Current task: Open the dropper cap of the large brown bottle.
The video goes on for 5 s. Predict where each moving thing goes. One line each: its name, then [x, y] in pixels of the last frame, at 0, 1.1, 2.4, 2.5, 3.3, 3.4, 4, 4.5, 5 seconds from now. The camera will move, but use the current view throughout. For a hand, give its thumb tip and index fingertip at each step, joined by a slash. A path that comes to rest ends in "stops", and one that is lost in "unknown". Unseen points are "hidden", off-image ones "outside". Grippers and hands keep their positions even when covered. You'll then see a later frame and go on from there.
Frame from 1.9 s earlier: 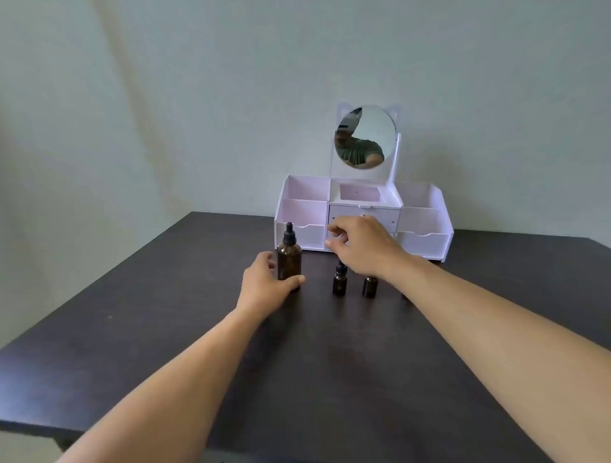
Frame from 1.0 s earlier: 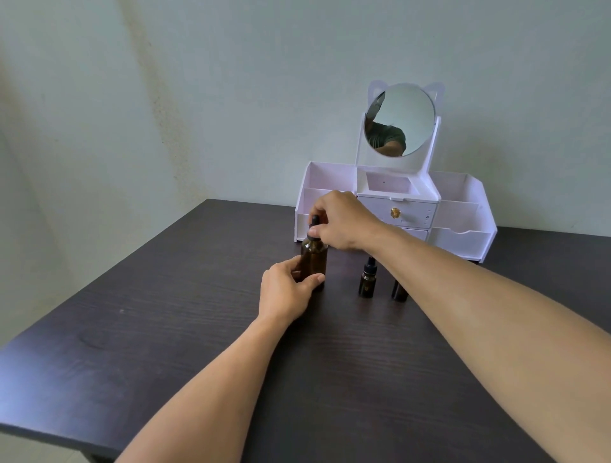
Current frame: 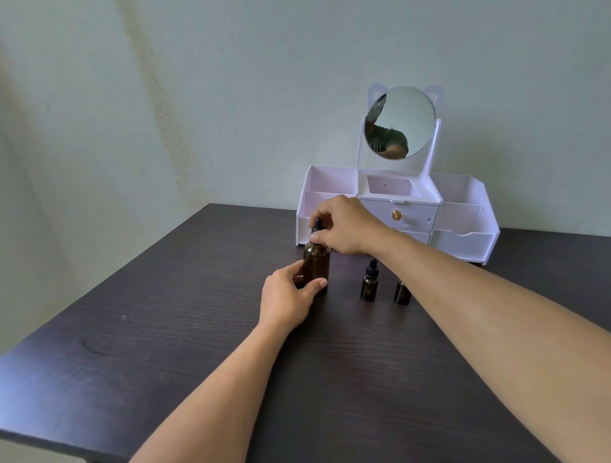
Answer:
small brown glass bottle: [368, 290] [368, 290] [358, 295] [355, 296] stops
small black dropper cap with glass pipette: [372, 270] [372, 270] [362, 278] [358, 279] [356, 279] [355, 282] [355, 282] [356, 283] [358, 266]
left hand: [324, 277]/[311, 257] [324, 278]/[308, 256] [365, 301]/[344, 284] [366, 301]/[345, 286] [362, 301]/[350, 295] stops
right hand: [309, 236]/[310, 231] [327, 230]/[303, 202] [362, 269]/[356, 264] [358, 273]/[353, 267] [353, 284]/[350, 279] [363, 284]/[345, 282] [362, 283]/[340, 282] [361, 280]/[339, 276] [366, 271]/[337, 264]

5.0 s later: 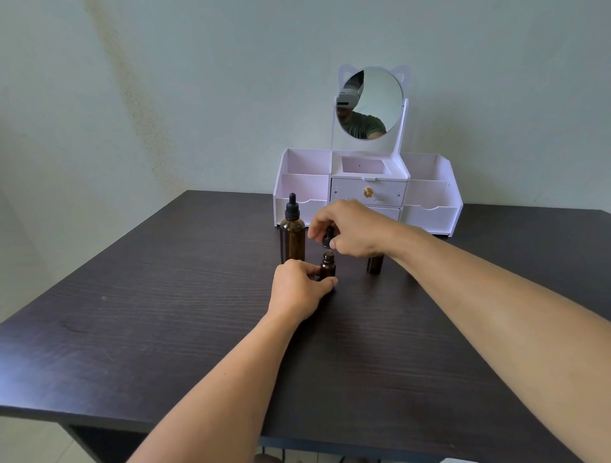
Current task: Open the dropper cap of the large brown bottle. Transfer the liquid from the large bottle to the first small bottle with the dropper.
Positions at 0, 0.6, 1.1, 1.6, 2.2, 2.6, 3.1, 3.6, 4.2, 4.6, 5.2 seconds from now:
large black dropper cap with glass pipette: [292, 208] [292, 208] [292, 208] [292, 208] [291, 211] [290, 203] [290, 201] [296, 163] [309, 192] [307, 207] [310, 179]
small brown glass bottle: [327, 272] [311, 275] [306, 277] stops
small black dropper cap with glass pipette: [329, 238] [335, 245] [322, 262] stops
left hand: [334, 274]/[322, 266] [318, 280]/[310, 275] [314, 280]/[302, 282] [315, 280]/[304, 277] [312, 275]/[300, 267] [311, 275]/[300, 267] [310, 274]/[300, 266] [313, 269]/[300, 256] [310, 269]/[300, 261] [310, 268]/[294, 256] [312, 269]/[299, 263]
right hand: [337, 242]/[310, 237] [330, 247]/[333, 241] [317, 260]/[321, 253] [318, 266]/[323, 254] [287, 196]/[292, 199] [290, 189]/[287, 192] [290, 187]/[287, 191] [296, 146]/[294, 154] [305, 176]/[305, 184] [305, 189]/[305, 195] [310, 163]/[308, 170]

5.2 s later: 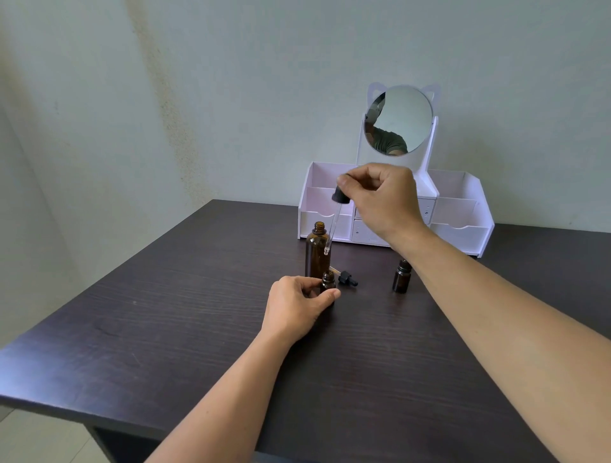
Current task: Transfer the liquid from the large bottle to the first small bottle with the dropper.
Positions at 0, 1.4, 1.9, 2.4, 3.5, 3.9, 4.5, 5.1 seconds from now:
large black dropper cap with glass pipette: [342, 195] [318, 226] [319, 226] [329, 180] [334, 225] [333, 229] [343, 184] [323, 204]
left hand: [338, 284]/[324, 278] [335, 282]/[316, 266] [335, 283]/[317, 267] [339, 283]/[324, 273] [336, 285]/[319, 273] [336, 283]/[318, 270] [338, 286]/[328, 289] [336, 284]/[323, 275]
right hand: [342, 179]/[339, 186] [310, 209]/[312, 212] [313, 207]/[313, 211] [325, 161]/[323, 168] [328, 204]/[323, 214] [327, 208]/[322, 216] [339, 164]/[334, 171] [322, 187]/[313, 193]

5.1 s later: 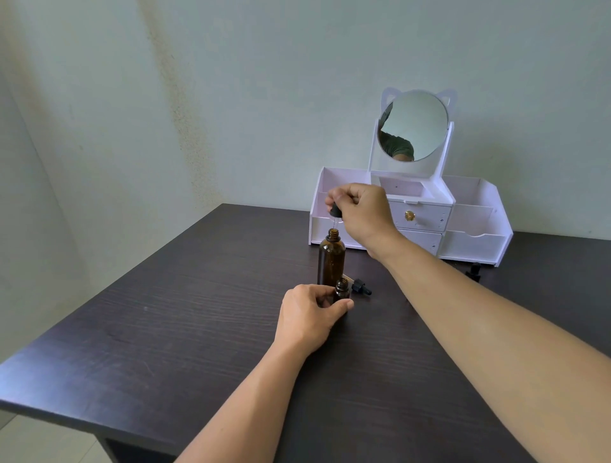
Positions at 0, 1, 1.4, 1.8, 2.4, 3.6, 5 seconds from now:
large black dropper cap with glass pipette: [337, 210] [338, 208] [349, 184] [362, 185] [354, 227] [357, 205] [344, 194]
right hand: [337, 194]/[328, 199] [338, 191]/[330, 199] [344, 163]/[346, 168] [358, 164]/[360, 169] [348, 208]/[347, 214] [350, 185]/[352, 192] [341, 178]/[339, 183]

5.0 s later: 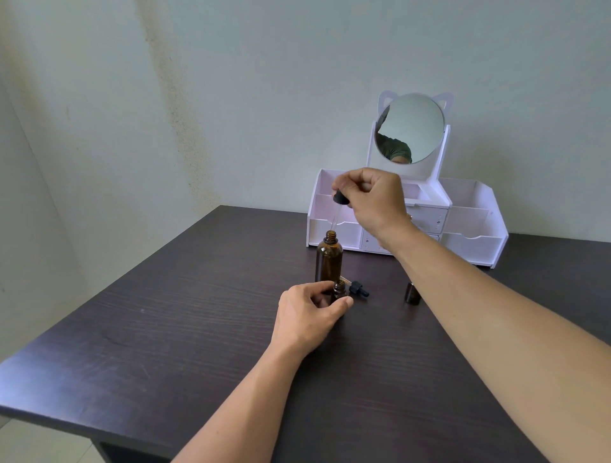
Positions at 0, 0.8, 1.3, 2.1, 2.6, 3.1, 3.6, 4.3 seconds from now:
large black dropper cap with glass pipette: [342, 197] [351, 220] [349, 236] [362, 178] [334, 223] [331, 232] stops
right hand: [339, 181]/[337, 185] [343, 201]/[344, 207] [340, 217]/[342, 224] [359, 158]/[360, 164] [326, 207]/[327, 211] [328, 229]/[328, 215] [332, 230]/[326, 204] [330, 231]/[323, 199]

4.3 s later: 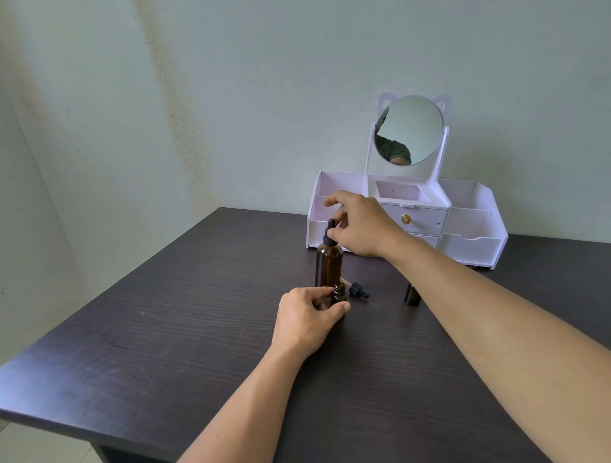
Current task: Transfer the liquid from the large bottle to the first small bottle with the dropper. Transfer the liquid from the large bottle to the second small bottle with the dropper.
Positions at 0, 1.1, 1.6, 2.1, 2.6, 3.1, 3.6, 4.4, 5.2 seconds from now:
small brown glass bottle: [339, 299] [339, 300] [339, 301] [338, 302] [339, 302] [338, 302] [338, 303] [339, 303] [372, 286]
small black dropper cap with glass pipette: [357, 290] [362, 283] [367, 259] [341, 281] [341, 282] [341, 281] [338, 285] [341, 284] [374, 269]
left hand: [346, 296]/[329, 276] [347, 298]/[336, 282] [348, 298]/[331, 281] [347, 300]/[341, 293] [348, 301]/[341, 300] [346, 302]/[339, 300] [347, 302]/[341, 297] [348, 302]/[340, 300] [378, 283]/[366, 275]
right hand: [330, 232]/[323, 201] [360, 286]/[360, 269] [364, 263]/[351, 258] [334, 287]/[335, 279] [331, 282]/[344, 278] [335, 286]/[338, 278] [338, 288]/[330, 278] [339, 277]/[357, 295] [433, 344]/[420, 315]

